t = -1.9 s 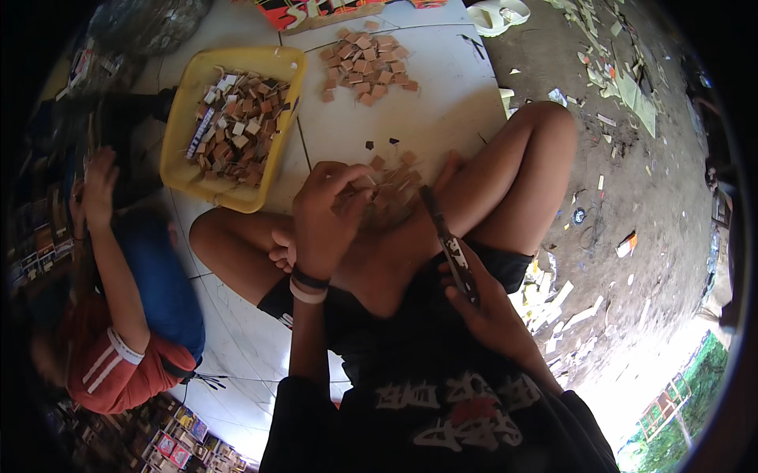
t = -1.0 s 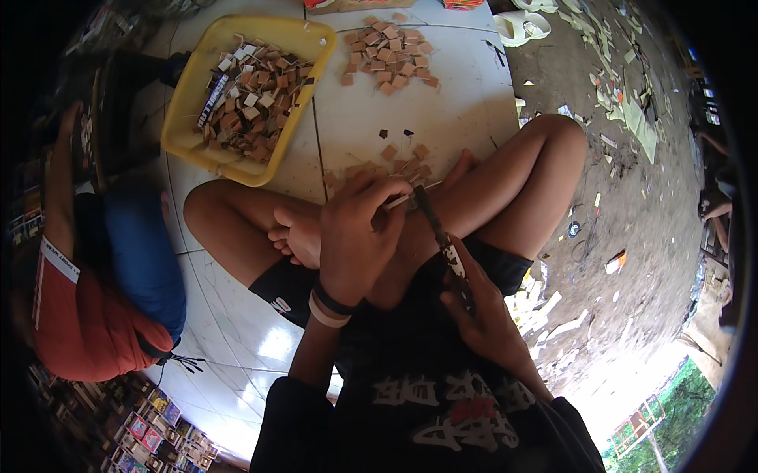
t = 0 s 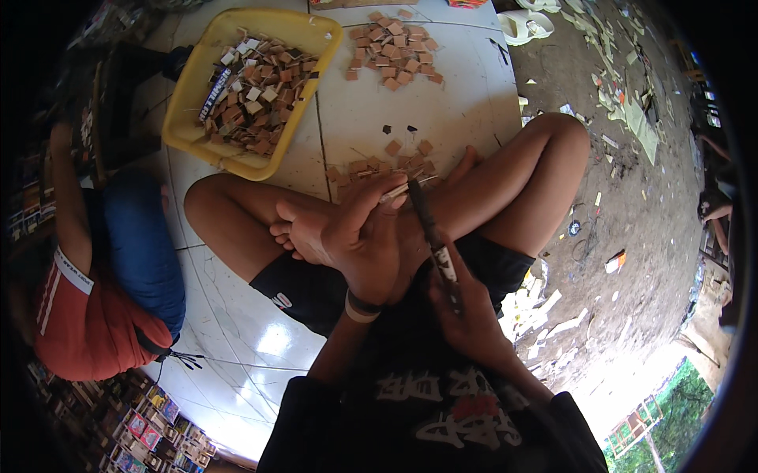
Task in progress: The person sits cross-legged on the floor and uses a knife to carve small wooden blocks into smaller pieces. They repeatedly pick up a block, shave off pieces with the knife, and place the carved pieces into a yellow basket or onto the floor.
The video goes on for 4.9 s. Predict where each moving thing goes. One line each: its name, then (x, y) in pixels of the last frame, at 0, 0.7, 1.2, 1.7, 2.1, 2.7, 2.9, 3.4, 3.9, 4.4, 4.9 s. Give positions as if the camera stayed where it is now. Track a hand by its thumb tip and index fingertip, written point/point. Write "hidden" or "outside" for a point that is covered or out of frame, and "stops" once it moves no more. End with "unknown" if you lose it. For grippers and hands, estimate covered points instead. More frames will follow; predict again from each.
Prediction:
metal pliers with worn handles: (438, 248) (463, 237) (448, 246) (449, 259) (443, 264) (436, 263) (447, 266) (447, 257) (447, 255) (446, 256) (476, 224)
small wooden square with wire: (396, 190) (374, 186) (375, 187) (377, 192) (383, 200) (388, 184) (392, 189) (410, 198) (415, 204) (419, 207) hidden
left hand: (399, 193)/(399, 172) (378, 195)/(375, 180) (382, 197)/(379, 185) (391, 202)/(387, 187) (406, 213)/(405, 189) (371, 181)/(383, 180) (389, 188)/(390, 181) (411, 205)/(412, 186) (416, 213)/(412, 197) (418, 215)/(418, 202) (389, 131)/(379, 124)
right hand: (443, 299)/(440, 232) (461, 279)/(470, 215) (451, 291)/(451, 226) (451, 293)/(454, 233) (441, 320)/(439, 253) (444, 323)/(433, 264) (453, 309)/(447, 261) (457, 314)/(444, 261) (450, 317)/(442, 264) (438, 314)/(430, 291) (462, 262)/(468, 236)

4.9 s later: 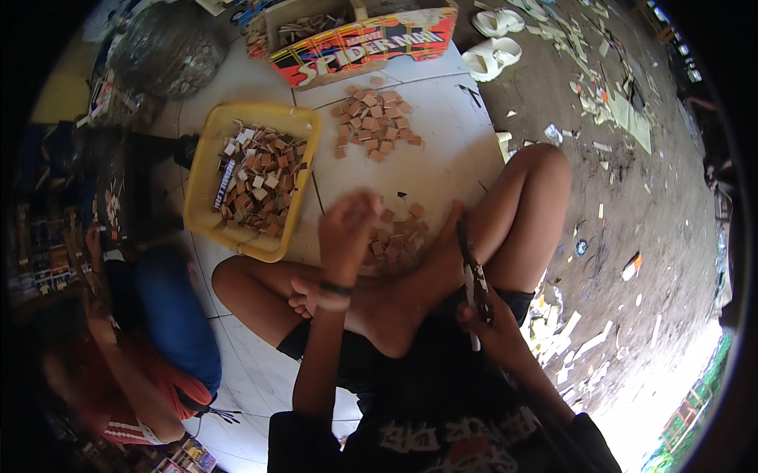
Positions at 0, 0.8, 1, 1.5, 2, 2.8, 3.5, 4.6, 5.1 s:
metal pliers with worn handles: (473, 272) (438, 277) (420, 294) (418, 299) (414, 304) (413, 292) (433, 292) (442, 310) (438, 308)
small wooden square with wire: hidden (358, 219) (351, 243) (363, 259) (360, 266) (354, 256) (354, 251) (370, 242) (395, 262)
left hand: (379, 203)/(370, 196) (357, 225)/(344, 217) (359, 246)/(339, 241) (369, 264)/(347, 259) (362, 266)/(341, 265) (357, 263)/(341, 244) (357, 258)/(349, 235) (362, 246)/(365, 235) (391, 261)/(393, 247)
right hand: (463, 310)/(468, 284) (438, 324)/(438, 282) (430, 342)/(430, 285) (430, 348)/(426, 288) (427, 349)/(423, 288) (441, 325)/(431, 267) (445, 335)/(436, 272) (443, 358)/(436, 310) (452, 365)/(431, 326)

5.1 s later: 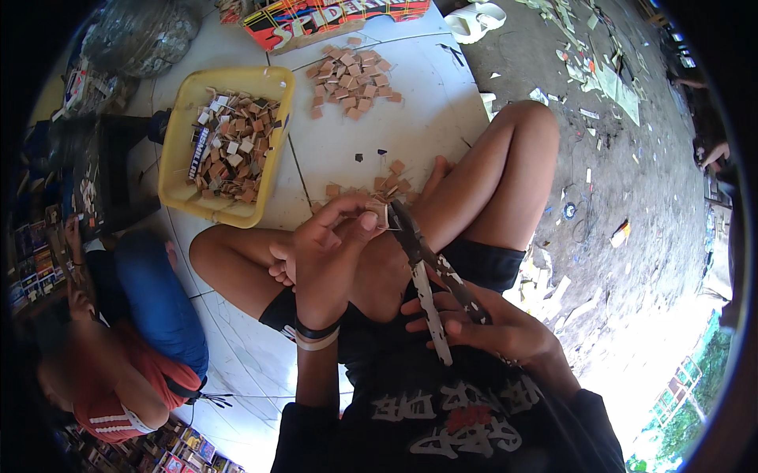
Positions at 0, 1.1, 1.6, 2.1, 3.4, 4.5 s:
metal pliers with worn handles: (426, 265) (431, 270) (469, 243) (457, 248) (454, 246) (432, 248)
small wooden square with wire: (378, 216) (386, 230) hidden hidden hidden hidden
small wooden square with wire: hidden hidden hidden hidden (388, 235) (364, 198)
left hand: (373, 215)/(374, 201) (381, 235)/(380, 219) (370, 172)/(359, 154) (372, 194)/(369, 190) (385, 232)/(394, 223) (372, 203)/(362, 194)
right hand: (445, 325)/(419, 286) (432, 324)/(424, 285) (467, 285)/(470, 247) (459, 287)/(461, 245) (455, 286)/(457, 242) (436, 303)/(438, 244)

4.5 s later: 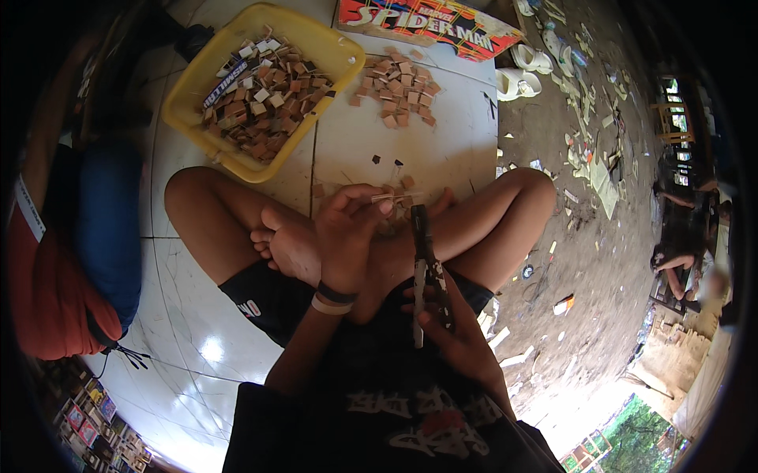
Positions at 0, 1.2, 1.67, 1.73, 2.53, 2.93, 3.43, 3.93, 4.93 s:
metal pliers with worn handles: (426, 265) (420, 268) (435, 260) (432, 266) (428, 274) (421, 282) (422, 280) (425, 276) (423, 273)
small wooden square with wire: (381, 197) (397, 213) (367, 192) (366, 194) (380, 206) (380, 213) (383, 203) (401, 226) (386, 237)
left hand: (388, 205)/(380, 193) (394, 222)/(395, 204) (377, 204)/(367, 184) (377, 204)/(367, 185) (391, 215)/(383, 192) (395, 228)/(400, 207) (379, 207)/(380, 195) (399, 234)/(397, 212) (381, 247)/(382, 232)
right hand: (419, 316)/(431, 263) (425, 301)/(436, 248) (430, 299)/(446, 245) (430, 302)/(444, 248) (420, 314)/(434, 257) (426, 341)/(414, 275) (423, 326)/(424, 274) (428, 330)/(428, 275) (418, 313)/(425, 282)

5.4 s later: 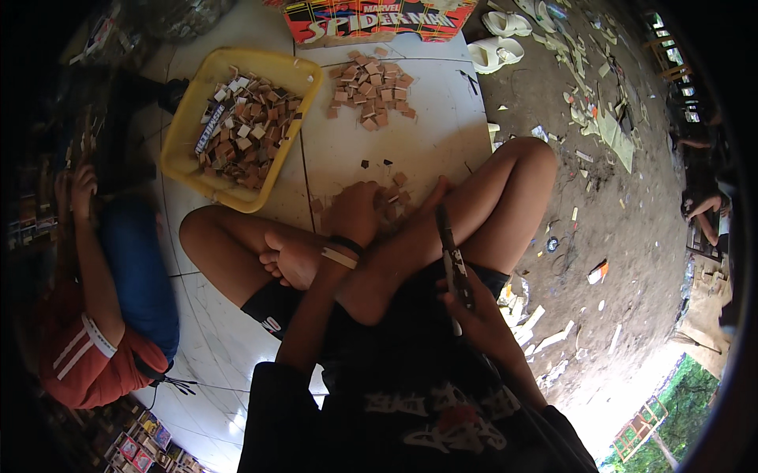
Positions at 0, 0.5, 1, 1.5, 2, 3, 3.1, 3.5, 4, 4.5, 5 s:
metal pliers with worn handles: (454, 260) (429, 264) (424, 268) (421, 268) (444, 253) (428, 273) (428, 273) (421, 283) (419, 277) stops
small wooden square with wire: hidden (376, 209) (382, 218) (387, 223) (359, 207) (363, 215) (363, 214) (366, 222) (375, 208) (391, 226) (389, 230)
left hand: (381, 197)/(376, 188) (377, 213)/(367, 204) (384, 225)/(372, 215) (379, 229)/(378, 216) (362, 220)/(352, 195) (366, 226)/(358, 202) (368, 225)/(358, 200) (392, 232)/(393, 204) (364, 211)/(373, 198) (389, 232)/(388, 214) (387, 238)/(388, 219)
right hand: (444, 298)/(451, 259) (425, 310)/(428, 265) (421, 318)/(425, 266) (435, 309)/(436, 251) (446, 295)/(454, 240) (429, 315)/(434, 253) (429, 315)/(433, 254) (428, 343)/(406, 307) (434, 336)/(410, 298) (438, 332)/(424, 288) (429, 333)/(412, 306)

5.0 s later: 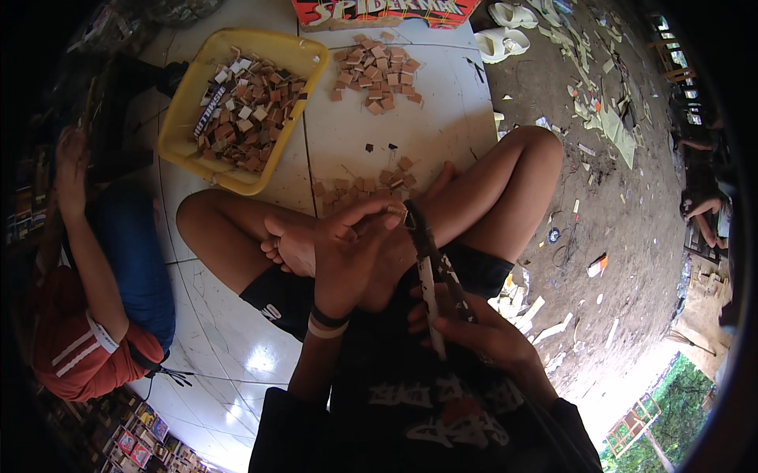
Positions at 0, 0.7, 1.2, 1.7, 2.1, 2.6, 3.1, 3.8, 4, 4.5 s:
metal pliers with worn handles: (432, 263) (462, 240) (456, 241) (435, 241) (431, 236) (413, 231) (427, 227) (412, 241) stops
small wooden square with wire: hidden hidden (376, 175) (386, 192) (384, 191) (372, 185) (334, 181) (345, 186) (338, 189) (328, 191)
left hand: (394, 222)/(395, 202) (379, 160)/(369, 147) (378, 180)/(377, 169) (387, 201)/(393, 183) (382, 197)/(387, 180) (370, 187)/(368, 170) (339, 186)/(341, 185) (353, 193)/(347, 187) (349, 192)/(343, 194) (337, 195)/(334, 198)
right hand: (436, 320)/(418, 293) (450, 279)/(455, 252) (449, 285)/(457, 241) (435, 288)/(439, 236) (431, 288)/(434, 235) (429, 271)/(429, 214) (433, 271)/(433, 208) (420, 289)/(417, 224) stops

